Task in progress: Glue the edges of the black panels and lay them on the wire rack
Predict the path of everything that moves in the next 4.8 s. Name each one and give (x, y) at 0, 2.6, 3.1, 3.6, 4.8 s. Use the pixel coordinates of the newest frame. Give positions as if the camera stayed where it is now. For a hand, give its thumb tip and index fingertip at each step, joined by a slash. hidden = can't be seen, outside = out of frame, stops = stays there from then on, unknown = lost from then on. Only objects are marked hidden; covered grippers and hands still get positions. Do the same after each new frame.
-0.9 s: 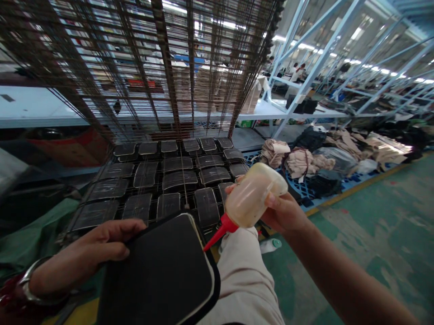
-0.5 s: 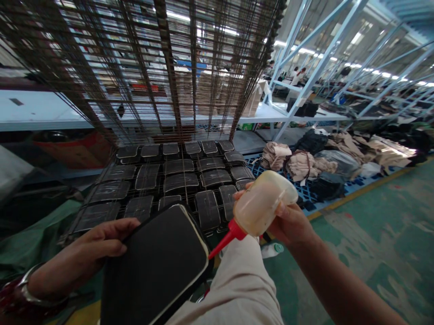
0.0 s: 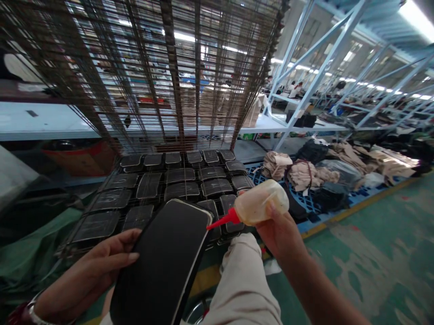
glue squeeze bottle with red nozzle: (258, 204) (237, 237) (224, 250) (232, 227) (239, 216)
black rounded panel: (161, 265) (165, 245) hidden hidden (152, 228)
right hand: (268, 199)/(260, 185) (248, 240)/(242, 218) (236, 253)/(228, 227) (239, 230)/(238, 209) (247, 212)/(243, 208)

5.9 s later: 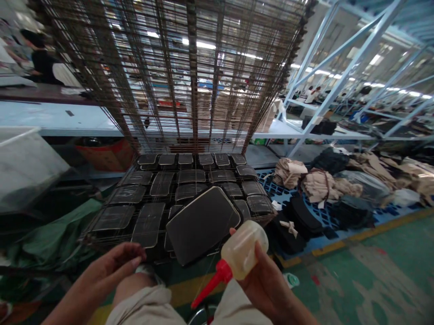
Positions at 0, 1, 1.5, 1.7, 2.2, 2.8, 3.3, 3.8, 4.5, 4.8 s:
glue squeeze bottle with red nozzle: (241, 250) (279, 189) (273, 188) (275, 191) (274, 196) (269, 219) (268, 245) (269, 259) (242, 211) (237, 236)
black rounded panel: (203, 225) (186, 253) (180, 261) (180, 260) (181, 259) (181, 267) (176, 272) (172, 261) (206, 271) (201, 266)
left hand: (139, 273)/(139, 249) (173, 250)/(183, 230) (154, 271)/(169, 230) unknown
right hand: (255, 241)/(239, 233) (294, 188)/(283, 180) (285, 190)/(273, 183) (288, 194)/(275, 183) (284, 194)/(276, 184) (280, 218)/(268, 209) (282, 249)/(262, 221) (284, 272)/(264, 232) (248, 210)/(245, 202) (248, 243)/(236, 220)

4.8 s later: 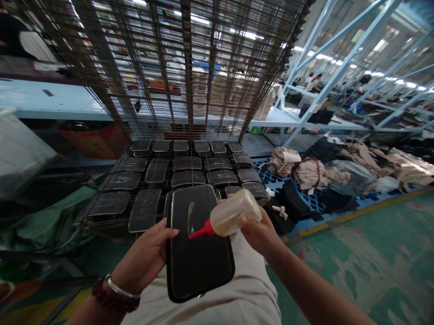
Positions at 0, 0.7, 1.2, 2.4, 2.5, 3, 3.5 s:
glue squeeze bottle with red nozzle: (233, 213) (242, 208) (310, 209) (302, 227) (301, 227) (300, 226) hidden
black rounded panel: (198, 241) (190, 236) (189, 196) (254, 170) stops
left hand: (184, 232)/(188, 218) (178, 225)/(180, 215) (178, 202)/(178, 195) (256, 166)/(254, 166) (256, 167)/(254, 166) (254, 167)/(254, 165) (259, 184)/(265, 186)
right hand: (243, 219)/(231, 200) (252, 199)/(242, 197) (317, 209)/(310, 202) (305, 228)/(301, 225) (303, 228)/(300, 225) (303, 225)/(299, 224) unknown

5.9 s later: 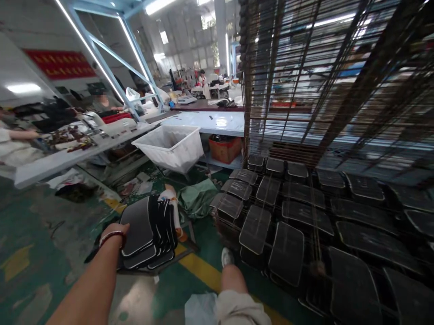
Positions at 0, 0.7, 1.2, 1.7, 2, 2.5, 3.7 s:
black rounded panel: (136, 226) (203, 270) outside outside outside outside outside

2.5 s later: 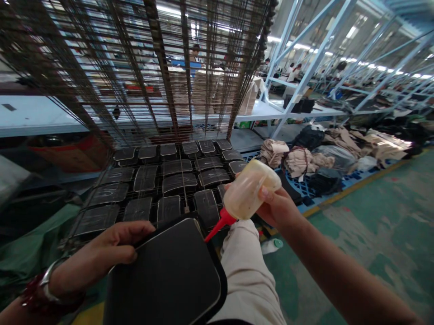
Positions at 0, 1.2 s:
black rounded panel: (166, 275) (164, 250)
left hand: (141, 259)/(160, 244) (147, 243)/(147, 222)
right hand: (260, 188)/(242, 181) (263, 188)/(257, 177)

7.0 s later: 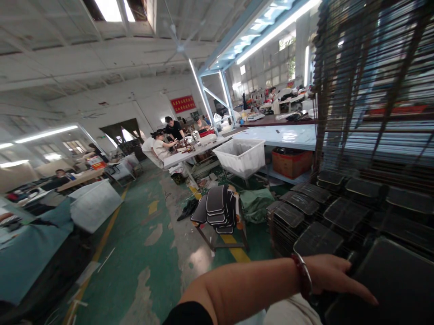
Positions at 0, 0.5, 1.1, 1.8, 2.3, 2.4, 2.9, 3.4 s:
black rounded panel: hidden (403, 310) outside outside outside outside outside (404, 321)

